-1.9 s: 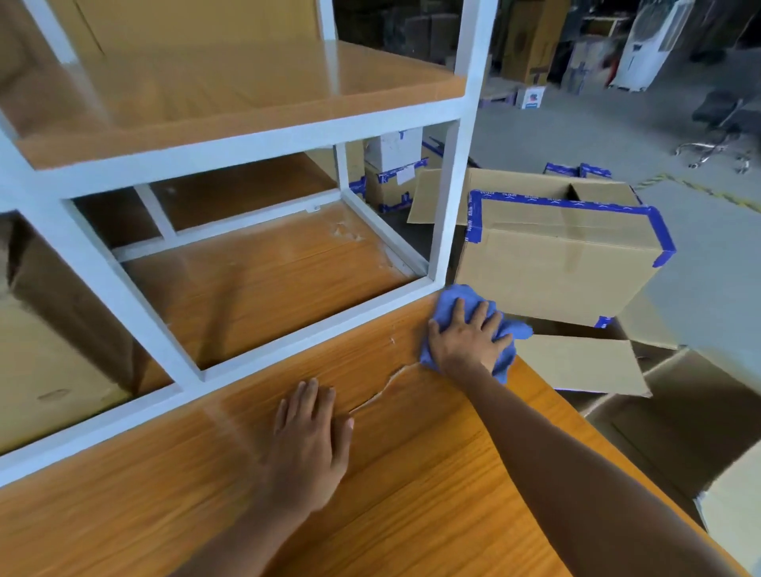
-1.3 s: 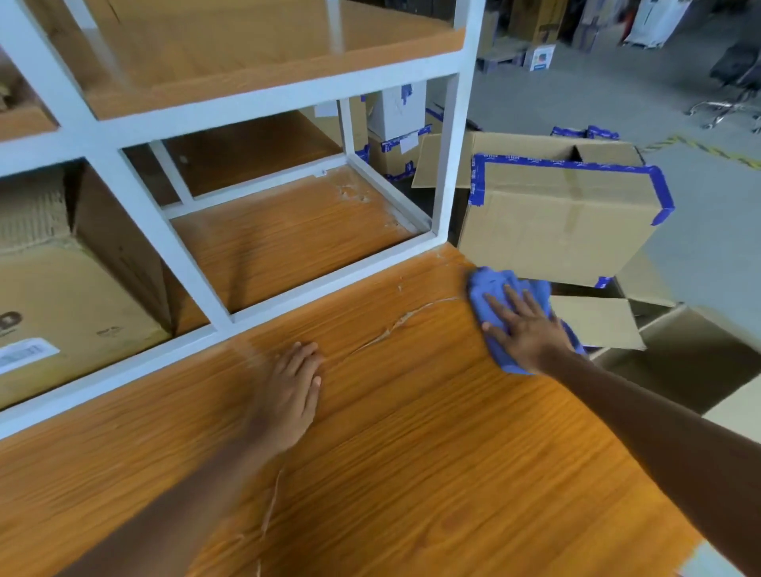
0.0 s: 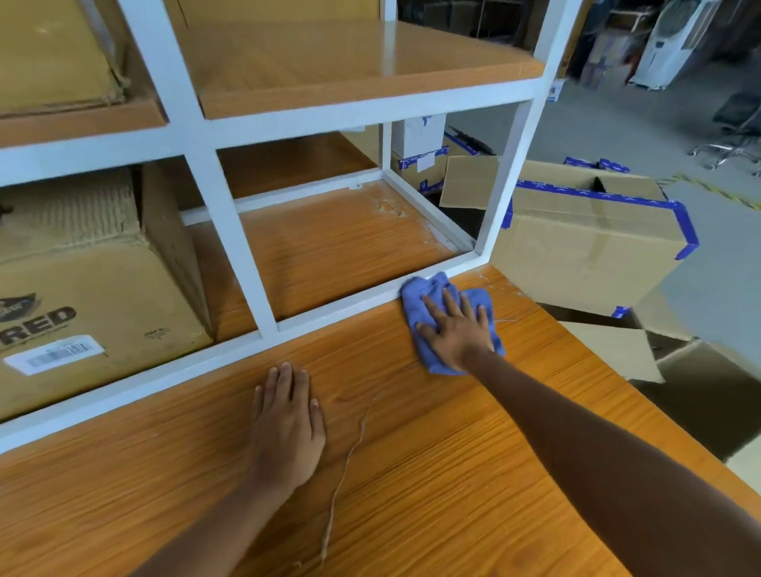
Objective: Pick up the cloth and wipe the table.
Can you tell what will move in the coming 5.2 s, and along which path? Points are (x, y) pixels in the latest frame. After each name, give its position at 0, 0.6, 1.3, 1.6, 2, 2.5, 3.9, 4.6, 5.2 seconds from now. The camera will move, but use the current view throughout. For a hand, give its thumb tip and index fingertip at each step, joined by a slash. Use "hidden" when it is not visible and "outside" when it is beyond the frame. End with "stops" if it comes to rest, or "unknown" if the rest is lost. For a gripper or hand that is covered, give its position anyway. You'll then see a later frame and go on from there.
blue cleaning cloth: (449, 324) (471, 391) outside outside outside outside (308, 475) (241, 424) (228, 432)
left hand: (315, 397)/(301, 372) (292, 446)/(289, 402) (280, 496)/(276, 450) outside/(263, 501) outside outside (157, 485)/(156, 443) (132, 466)/(135, 438) outside
right hand: (420, 323)/(428, 296) (426, 381)/(454, 351) outside/(346, 538) outside/(525, 553) outside outside (254, 472)/(298, 421) (203, 447)/(216, 391) (185, 446)/(204, 392)

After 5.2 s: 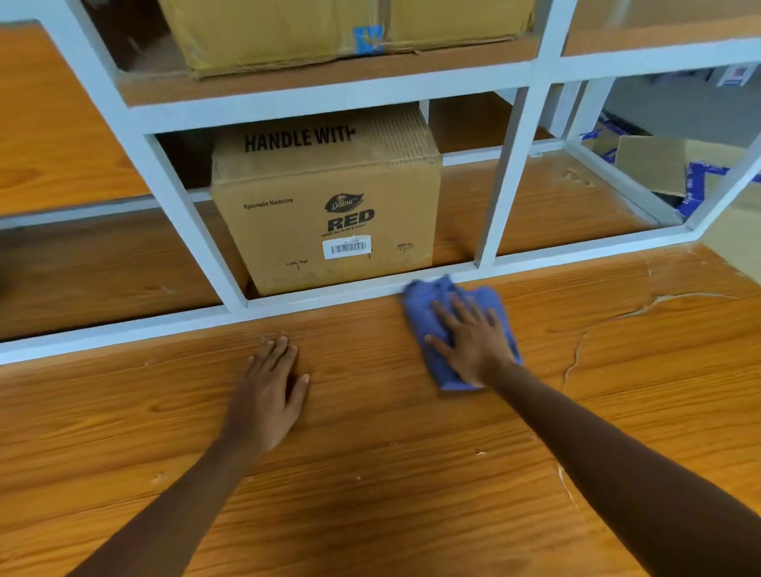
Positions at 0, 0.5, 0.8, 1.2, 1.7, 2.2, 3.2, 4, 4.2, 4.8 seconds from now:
blue cleaning cloth: (459, 332) (384, 349) (413, 335) (419, 340) (427, 393) (385, 488) outside outside outside (128, 531)
left hand: (307, 374)/(291, 346) (292, 364)/(273, 342) (268, 382)/(270, 354) (227, 406)/(233, 371) (225, 431)/(229, 383) (219, 482)/(221, 422) outside outside/(47, 534) outside/(59, 506) (68, 451)/(81, 410)
right hand: (430, 333)/(438, 298) (357, 357)/(362, 319) (373, 323)/(407, 304) (381, 332)/(411, 308) (393, 388)/(418, 352) (347, 502)/(374, 436) outside outside outside/(222, 551) (65, 552)/(126, 476)

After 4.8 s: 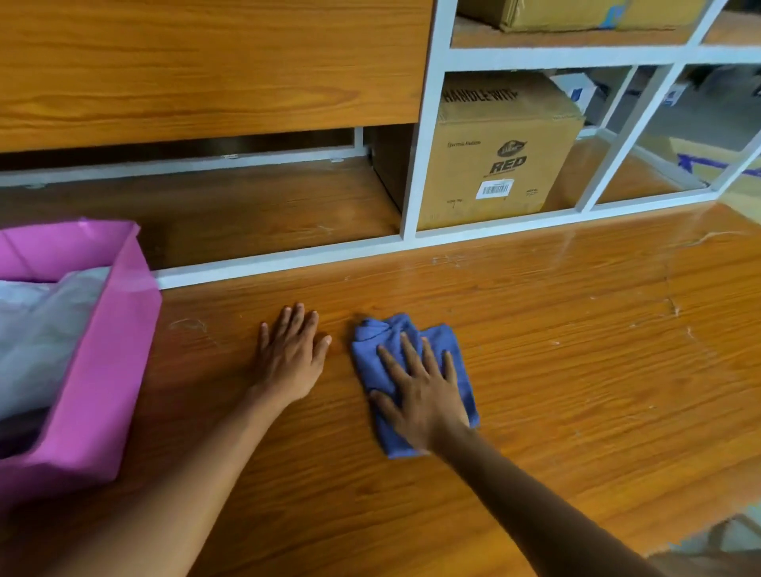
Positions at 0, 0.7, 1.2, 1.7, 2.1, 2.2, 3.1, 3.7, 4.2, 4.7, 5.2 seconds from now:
blue cleaning cloth: (411, 379) (409, 282) (368, 286) (293, 298) (224, 310) (215, 348) (253, 507) (419, 536) outside outside outside
left hand: (326, 334)/(314, 309) (298, 315)/(280, 309) (260, 340)/(238, 329) (229, 402)/(207, 381) (204, 430)/(189, 409) (197, 439)/(187, 421) outside/(151, 540) outside/(165, 553) outside/(161, 559) outside outside
right hand: (374, 393)/(385, 348) (378, 284)/(390, 257) (336, 288)/(346, 261) (257, 300)/(273, 273) (192, 329)/(185, 303) (188, 374)/(170, 347) (207, 555)/(205, 480) (375, 573)/(384, 484) outside/(306, 528) outside/(231, 518) outside/(186, 532)

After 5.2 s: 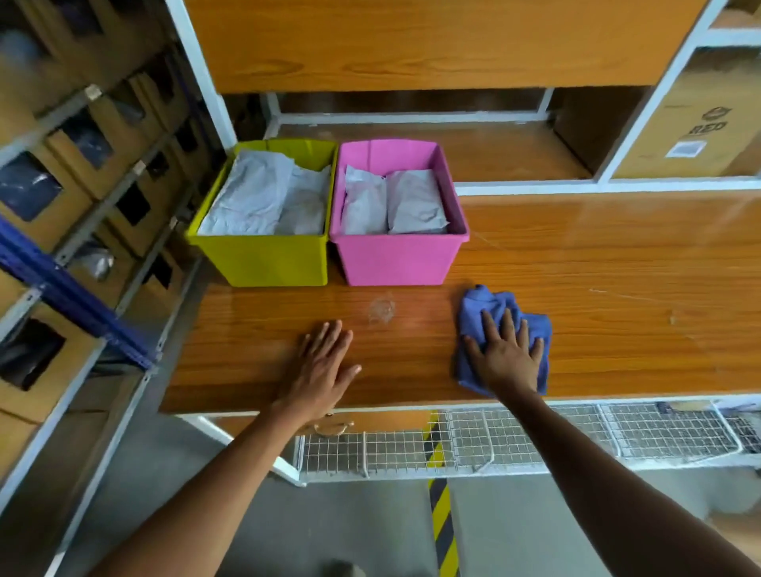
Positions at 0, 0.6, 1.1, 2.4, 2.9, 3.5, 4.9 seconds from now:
blue cleaning cloth: (502, 341) (358, 343) (249, 344) (348, 335) (498, 335) (563, 303) (757, 311)
left hand: (360, 364)/(350, 328) (259, 349)/(260, 323) (195, 309)/(214, 313) (258, 349)/(260, 321) (413, 341)/(422, 313) (508, 313)/(496, 301) (696, 291)/(673, 281)
right hand: (468, 336)/(490, 314) (321, 342)/(344, 313) (217, 347)/(239, 318) (314, 326)/(345, 306) (462, 322)/(491, 306) (538, 298)/(549, 275) (726, 310)/(734, 288)

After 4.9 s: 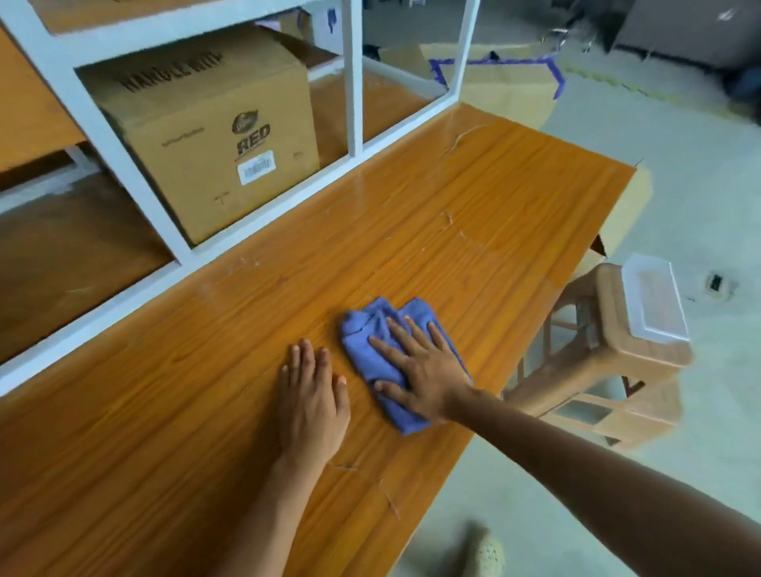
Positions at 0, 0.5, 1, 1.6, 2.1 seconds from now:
blue cleaning cloth: (402, 359) (507, 270) (513, 212) (666, 227) (654, 292)
left hand: (340, 379)/(323, 360) (441, 295)/(410, 286) (482, 223)/(463, 217) (624, 188)/(608, 175) (622, 192)/(617, 169)
right hand: (377, 383)/(374, 337) (483, 271)/(487, 244) (497, 206)/(495, 192) (679, 226)/(674, 228) (653, 294)/(652, 288)

